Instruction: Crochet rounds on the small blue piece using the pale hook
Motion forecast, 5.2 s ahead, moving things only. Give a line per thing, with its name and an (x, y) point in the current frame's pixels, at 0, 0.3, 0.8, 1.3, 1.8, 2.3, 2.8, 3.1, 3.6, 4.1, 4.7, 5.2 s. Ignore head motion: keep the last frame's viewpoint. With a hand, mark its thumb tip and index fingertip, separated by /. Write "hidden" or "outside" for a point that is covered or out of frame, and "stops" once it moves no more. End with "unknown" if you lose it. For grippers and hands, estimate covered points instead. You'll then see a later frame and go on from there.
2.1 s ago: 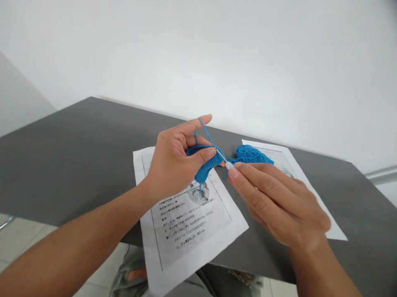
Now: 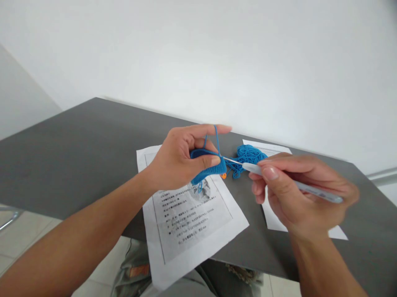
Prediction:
pale crochet hook: (282, 179) (253, 183) (228, 162) (231, 171) (279, 193) (274, 196) (253, 179) (251, 188) (256, 176) (254, 183) (261, 177) (254, 191)
small blue crochet piece: (208, 166) (209, 163) (205, 158) (205, 160) (205, 164) (207, 162) (213, 165) (210, 160) (212, 159) (211, 159) (212, 168) (211, 164)
left hand: (225, 161)/(230, 130) (221, 152)/(219, 117) (218, 151)/(218, 115) (211, 160)/(228, 130) (215, 167)/(235, 140) (217, 162)/(230, 132) (226, 152)/(219, 116) (223, 155)/(220, 117) (222, 151)/(212, 109) (220, 155)/(206, 105) (236, 158)/(217, 110) (230, 157)/(215, 103)
right hand: (257, 169)/(257, 168) (234, 175)/(234, 158) (234, 180)/(225, 165) (246, 191)/(231, 178) (250, 186)/(251, 172) (246, 183)/(239, 171) (239, 173)/(239, 156) (230, 184)/(241, 165) (267, 176)/(244, 157) (257, 194)/(244, 161) (251, 181)/(245, 159) (228, 186)/(234, 163)

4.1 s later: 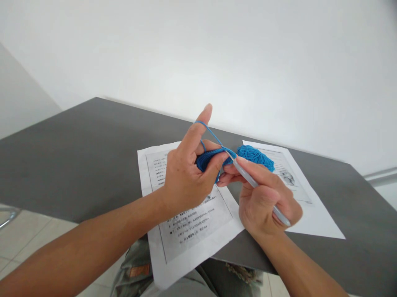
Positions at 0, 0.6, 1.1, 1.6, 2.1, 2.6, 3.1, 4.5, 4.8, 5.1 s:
pale crochet hook: (256, 185) (263, 179) (255, 193) (285, 201) (299, 184) (279, 172) (297, 192) (313, 213) (310, 199) (295, 187)
small blue crochet piece: (213, 160) (214, 170) (213, 165) (213, 164) (217, 179) (217, 185) (216, 196) (215, 182) (217, 185) (218, 188)
left hand: (222, 157)/(208, 107) (238, 160)/(218, 112) (232, 159)/(217, 105) (227, 161)/(225, 114) (237, 174)/(240, 131) (245, 184)/(246, 138) (245, 205)/(255, 165) (231, 185)/(249, 154) (237, 195)/(261, 157) (242, 202)/(264, 156)
right hand: (259, 196)/(246, 163) (252, 183)/(247, 161) (230, 187)/(237, 166) (250, 183)/(247, 170) (321, 165)/(268, 171) (310, 138)/(260, 169) (316, 171)/(266, 186) (287, 197)/(273, 186) (327, 187)/(281, 186) (334, 165)/(270, 182)

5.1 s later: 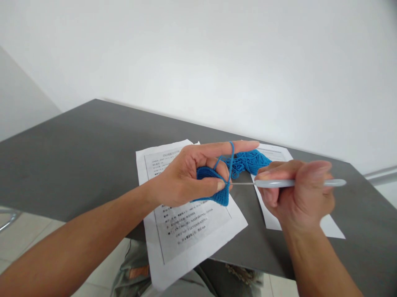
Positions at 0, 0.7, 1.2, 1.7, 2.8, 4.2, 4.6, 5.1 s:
pale crochet hook: (288, 183) (309, 218) (301, 192) (315, 206) (295, 241) (266, 174) (261, 172) (265, 163)
small blue crochet piece: (213, 186) (212, 182) (213, 186) (214, 179) (212, 169) (217, 178) (222, 182) (222, 183)
left hand: (237, 199)/(259, 154) (234, 184)/(255, 149) (239, 192)/(259, 146) (237, 179)/(245, 139) (221, 173)/(230, 149) (236, 171)/(232, 147) (239, 179)/(233, 140) (242, 185)/(231, 131)
right hand: (324, 161)/(265, 179) (298, 234)/(257, 195) (352, 205)/(277, 182) (298, 213)/(282, 180) (238, 212)/(241, 198) (273, 166)/(256, 168) (269, 170)/(258, 162) (263, 166)/(258, 155)

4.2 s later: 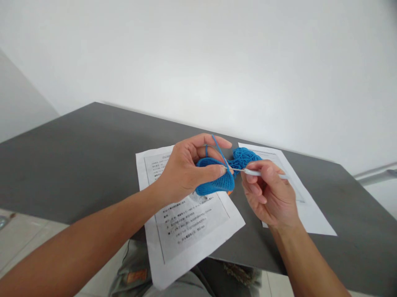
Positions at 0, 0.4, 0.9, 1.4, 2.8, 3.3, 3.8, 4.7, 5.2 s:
pale crochet hook: (259, 173) (255, 171) (258, 163) (268, 167) (280, 188) (257, 197) (255, 185) (248, 188) (246, 195)
small blue crochet piece: (215, 177) (220, 181) (220, 182) (221, 185) (214, 171) (216, 166) (222, 174) (218, 176) (216, 179)
left hand: (233, 170)/(229, 148) (235, 177)/(230, 142) (238, 183)/(228, 134) (237, 186)/(229, 137) (218, 169)/(231, 141) (217, 167)/(231, 145) (230, 169)/(228, 139) (238, 168)/(224, 137) (236, 164)/(223, 127)
right hand: (265, 166)/(251, 168) (262, 169)/(252, 163) (256, 165)/(252, 156) (266, 166)/(259, 162) (247, 182)/(254, 173) (233, 182)/(224, 182) (235, 184)/(243, 171) (234, 185)/(233, 170) (230, 188)/(229, 174)

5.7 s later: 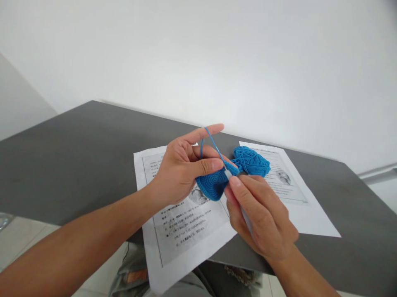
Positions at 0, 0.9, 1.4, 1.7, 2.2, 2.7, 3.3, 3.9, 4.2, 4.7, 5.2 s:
pale crochet hook: (240, 200) (241, 197) (236, 179) (227, 175) (278, 199) (256, 172) (237, 190) (244, 172) (220, 181) (220, 174) (247, 174)
small blue crochet piece: (215, 181) (212, 179) (210, 169) (206, 167) (210, 170) (215, 173) (214, 174) (204, 166) (205, 169) (200, 177) (200, 170)
left hand: (235, 167)/(224, 128) (232, 161)/(221, 125) (226, 161)/(219, 121) (216, 156)/(215, 122) (217, 169)/(230, 140) (229, 164)/(226, 134) (232, 166)/(223, 130) (221, 150)/(210, 113) (223, 151)/(214, 117) (222, 156)/(224, 121) (219, 153)/(221, 127)
right hand: (226, 190)/(227, 180) (230, 195)/(232, 187) (235, 191)/(227, 180) (233, 191)/(220, 183) (251, 193)/(241, 189) (252, 162)/(244, 159) (221, 179)/(221, 165) (226, 165)/(223, 153) (212, 174)/(202, 166) (214, 182)/(201, 184) (227, 176)/(231, 158)

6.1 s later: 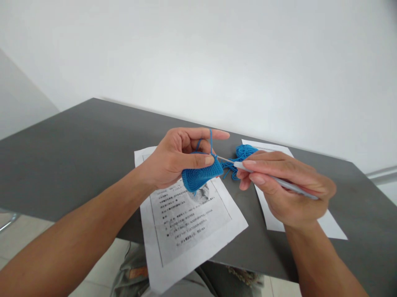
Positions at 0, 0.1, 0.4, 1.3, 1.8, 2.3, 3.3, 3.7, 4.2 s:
pale crochet hook: (267, 176) (268, 177) (271, 181) (264, 178) (257, 187) (273, 184) (246, 166) stops
small blue crochet piece: (201, 172) (200, 174) (199, 174) (199, 174) (197, 175) (197, 178) (206, 176) (212, 170) (213, 175)
left hand: (226, 160)/(229, 138) (226, 163)/(229, 141) (223, 168)/(229, 145) (221, 168)/(229, 143) (213, 175)/(227, 150) (218, 179)/(231, 154) (231, 169)/(233, 148) (233, 166)/(229, 150) (232, 168)/(221, 128)
right hand: (244, 175)/(247, 162) (245, 176)/(249, 164) (246, 178)/(249, 169) (242, 175)/(243, 165) (237, 187)/(231, 174) (245, 184)/(246, 176) (246, 158)/(240, 159) (248, 156)/(242, 155) (248, 159)/(242, 155)

